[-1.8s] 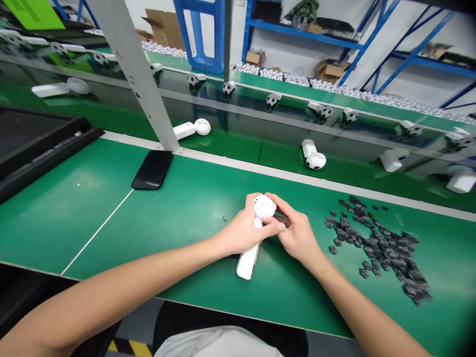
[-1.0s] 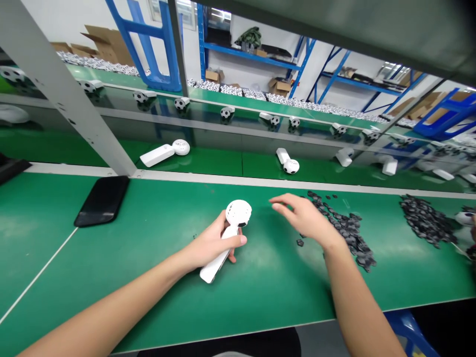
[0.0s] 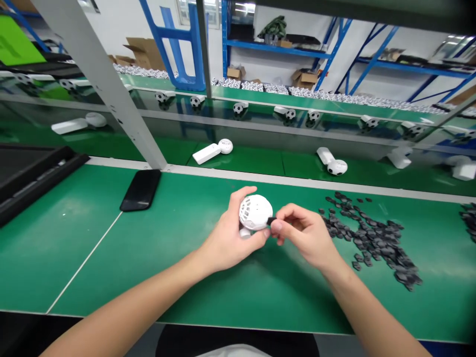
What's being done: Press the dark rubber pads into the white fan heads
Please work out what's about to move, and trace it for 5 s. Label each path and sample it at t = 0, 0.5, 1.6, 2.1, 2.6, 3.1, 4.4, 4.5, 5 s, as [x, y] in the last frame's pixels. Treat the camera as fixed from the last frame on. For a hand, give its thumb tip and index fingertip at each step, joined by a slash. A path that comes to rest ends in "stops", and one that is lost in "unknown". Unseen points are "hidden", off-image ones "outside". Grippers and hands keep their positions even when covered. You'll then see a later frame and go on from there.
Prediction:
white handheld fan: [253, 216] [253, 218] [240, 210] [241, 207] [249, 205] [252, 208] [248, 196] [248, 195] [253, 199]
dark rubber pad: hidden hidden [319, 220] [302, 203] [261, 223] [260, 228] hidden hidden hidden
left hand: [268, 231]/[254, 192] [274, 240]/[260, 200] [260, 221]/[248, 180] [254, 221]/[249, 194] [260, 236]/[257, 201] [269, 238]/[258, 205] [259, 233]/[262, 210] [260, 235]/[265, 212] [271, 241]/[266, 220]
right hand: [271, 223]/[276, 228] [263, 226]/[273, 236] [318, 218]/[323, 218] [305, 206]/[305, 211] [259, 228]/[263, 230] [258, 230]/[270, 233] [262, 228]/[264, 231] [260, 229]/[263, 231] [257, 230]/[268, 236]

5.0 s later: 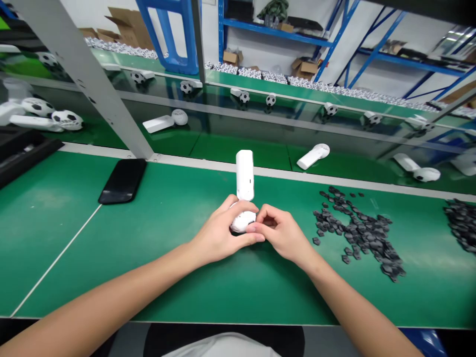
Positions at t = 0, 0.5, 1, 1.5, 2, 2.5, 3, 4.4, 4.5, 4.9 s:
white handheld fan: [245, 192] [242, 195] [238, 185] [245, 190] [260, 203] [254, 201] [259, 154] [323, 157] stops
white handheld fan: [166, 121] [166, 121] [166, 121] [166, 121] [166, 121] [166, 121] [166, 121] [241, 220] [245, 240] [242, 230]
dark rubber pad: hidden [317, 211] [315, 215] [284, 202] [253, 227] hidden hidden hidden hidden hidden
dark rubber pad: hidden hidden hidden hidden hidden hidden hidden [301, 197] [298, 196] [278, 210]
left hand: [262, 237]/[257, 215] [249, 214]/[248, 212] [250, 222]/[242, 188] [253, 227]/[249, 200] [253, 232]/[255, 206] [250, 231]/[253, 209] [261, 171]/[254, 169] [264, 197]/[253, 171] [265, 214]/[255, 195] [259, 207]/[251, 193]
right hand: [247, 225]/[259, 231] [316, 208]/[320, 211] [314, 214]/[320, 219] [288, 206]/[289, 208] [253, 228]/[260, 228] [249, 222]/[254, 224] [302, 183]/[290, 190] [302, 198]/[298, 196] [300, 197]/[298, 197] [277, 205]/[278, 210]

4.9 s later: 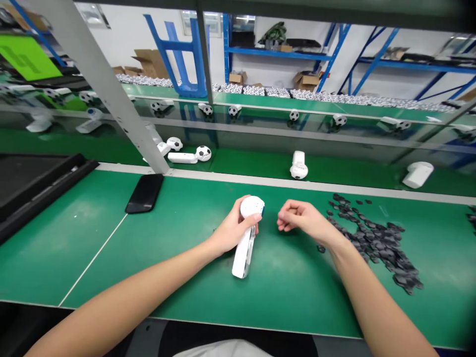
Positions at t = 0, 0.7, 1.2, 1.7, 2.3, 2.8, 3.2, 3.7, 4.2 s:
white handheld fan: [247, 235] [250, 238] [252, 239] [248, 243] [247, 246] [247, 237] [252, 211] [257, 211] [254, 219]
dark rubber pad: [280, 217] [262, 222] [259, 220] [260, 223] [261, 227] [256, 223] hidden hidden hidden
dark rubber pad: hidden hidden hidden hidden [332, 210] [285, 208] [267, 217] [266, 222] hidden
left hand: [262, 214]/[255, 202] [256, 208]/[255, 204] [269, 221]/[256, 207] [272, 232]/[259, 207] [267, 234]/[261, 211] [262, 230]/[257, 201] [250, 224]/[255, 193] [274, 236]/[260, 195] [277, 241]/[266, 206]
right hand: [279, 212]/[281, 217] [264, 224]/[264, 227] [265, 221]/[268, 227] [258, 224]/[256, 200] [330, 210]/[335, 212] [290, 212]/[287, 209] [265, 222]/[268, 228] [260, 225]/[271, 233] [263, 233]/[263, 202]

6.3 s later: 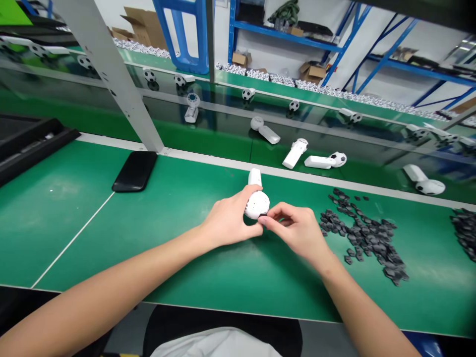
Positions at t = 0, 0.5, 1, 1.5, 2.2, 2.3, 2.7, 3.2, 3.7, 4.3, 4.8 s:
white handheld fan: [257, 196] [260, 197] [263, 194] [258, 187] [257, 178] [257, 179] [262, 180] [270, 185] [267, 190] [264, 186] [282, 197]
dark rubber pad: hidden hidden hidden [339, 192] [275, 209] [266, 211] [265, 215] hidden hidden hidden hidden
dark rubber pad: hidden hidden hidden hidden hidden hidden hidden hidden [324, 228] [280, 219] [269, 221]
left hand: [263, 224]/[261, 190] [274, 228]/[261, 193] [267, 218]/[259, 192] [258, 202]/[253, 186] [261, 218]/[264, 194] [261, 219]/[266, 196] [272, 230]/[272, 200] [275, 226]/[274, 208] [264, 211]/[263, 206] [265, 222]/[263, 201] [262, 230]/[270, 207]
right hand: [262, 219]/[268, 223] [261, 218]/[270, 215] [272, 218]/[263, 193] [342, 196]/[339, 194] [278, 209]/[279, 214] [270, 213]/[272, 218] [262, 215]/[272, 222] [264, 217]/[275, 223] [321, 228]/[329, 227] [285, 217]/[287, 226] [268, 217]/[265, 217]

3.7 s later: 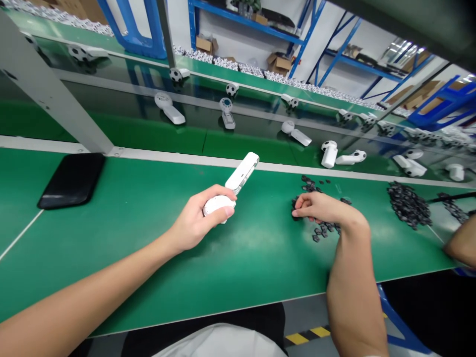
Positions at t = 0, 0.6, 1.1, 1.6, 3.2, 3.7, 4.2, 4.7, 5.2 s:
white handheld fan: [232, 187] [231, 183] [251, 192] [255, 195] [234, 124] [247, 129] stops
white handheld fan: [170, 108] [170, 108] [170, 108] [170, 108] [170, 108] [297, 118] [288, 146] [268, 211] [222, 214]
dark rubber pad: [295, 214] [252, 213] [241, 217] hidden hidden hidden hidden hidden hidden
left hand: [234, 208]/[234, 203] [237, 219]/[234, 197] [235, 227]/[241, 203] [235, 228]/[242, 202] [218, 125]/[208, 116] [261, 131]/[257, 125] unknown
right hand: [292, 215]/[299, 213] [256, 211]/[260, 219] [239, 214]/[238, 214] [239, 219]/[240, 221] [303, 189]/[303, 189] [306, 188]/[302, 185] [303, 186]/[302, 186] [299, 186]/[297, 189] [302, 204]/[304, 204]

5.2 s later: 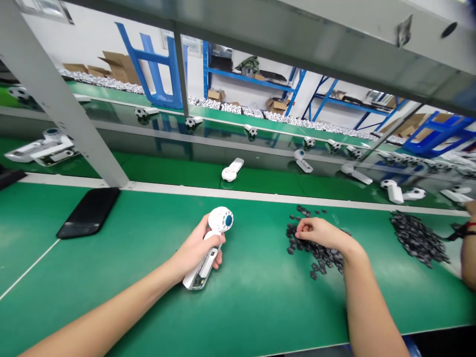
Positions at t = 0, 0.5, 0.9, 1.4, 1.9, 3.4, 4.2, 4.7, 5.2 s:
white handheld fan: [208, 248] [210, 254] [209, 254] [211, 254] [215, 257] [218, 269] [220, 257] [225, 247] [241, 238]
dark rubber pad: hidden hidden [284, 229] [269, 230] [262, 224] hidden [214, 232] [220, 241] hidden
dark rubber pad: hidden hidden hidden hidden hidden [283, 226] [246, 238] [236, 242] [233, 248]
left hand: [226, 237]/[224, 224] [226, 241]/[224, 223] [226, 241]/[224, 224] [226, 241]/[225, 227] [221, 225]/[217, 223] [233, 244]/[229, 231] [211, 217]/[215, 223] [219, 232]/[220, 211] [241, 267]/[228, 218]
right hand: [297, 235]/[300, 235] [295, 231]/[297, 233] [288, 229]/[291, 230] [269, 234]/[269, 231] [264, 227]/[260, 228] [285, 224]/[282, 224] [245, 239]/[247, 241] [232, 246]/[237, 247] [226, 253]/[237, 259]

